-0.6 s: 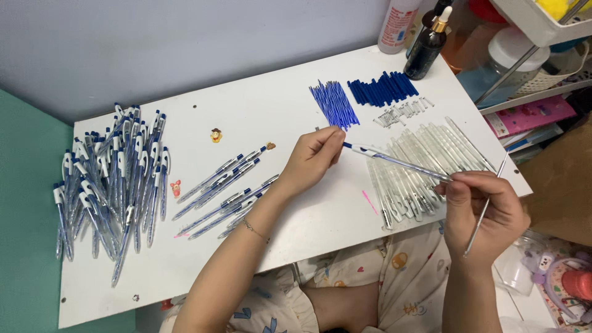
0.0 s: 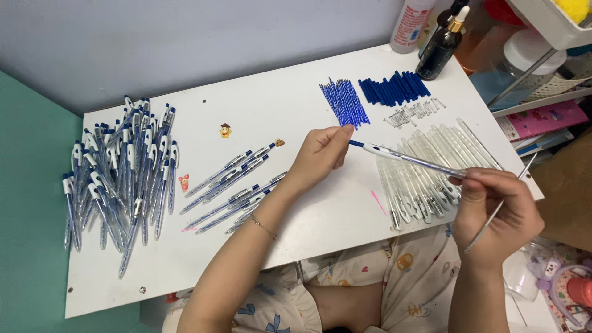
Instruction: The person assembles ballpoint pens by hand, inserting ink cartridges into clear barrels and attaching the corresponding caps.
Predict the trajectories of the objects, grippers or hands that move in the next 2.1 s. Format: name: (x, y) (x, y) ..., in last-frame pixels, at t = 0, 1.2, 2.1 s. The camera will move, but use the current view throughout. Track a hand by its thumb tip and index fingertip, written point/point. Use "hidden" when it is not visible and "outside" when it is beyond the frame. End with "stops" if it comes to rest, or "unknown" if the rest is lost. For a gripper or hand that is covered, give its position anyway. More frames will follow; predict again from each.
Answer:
clear pen barrel with white clip: (414, 161) (458, 160) (420, 129)
blue ink cartridge with dark blue plunger: (385, 153) (389, 142) (405, 146)
thin metal rod: (500, 203) (544, 205) (496, 113)
left hand: (349, 125)/(336, 155) (354, 130)/(353, 147) (383, 174)/(393, 179)
right hand: (471, 176)/(473, 177) (531, 166)/(521, 177) (461, 69)/(467, 69)

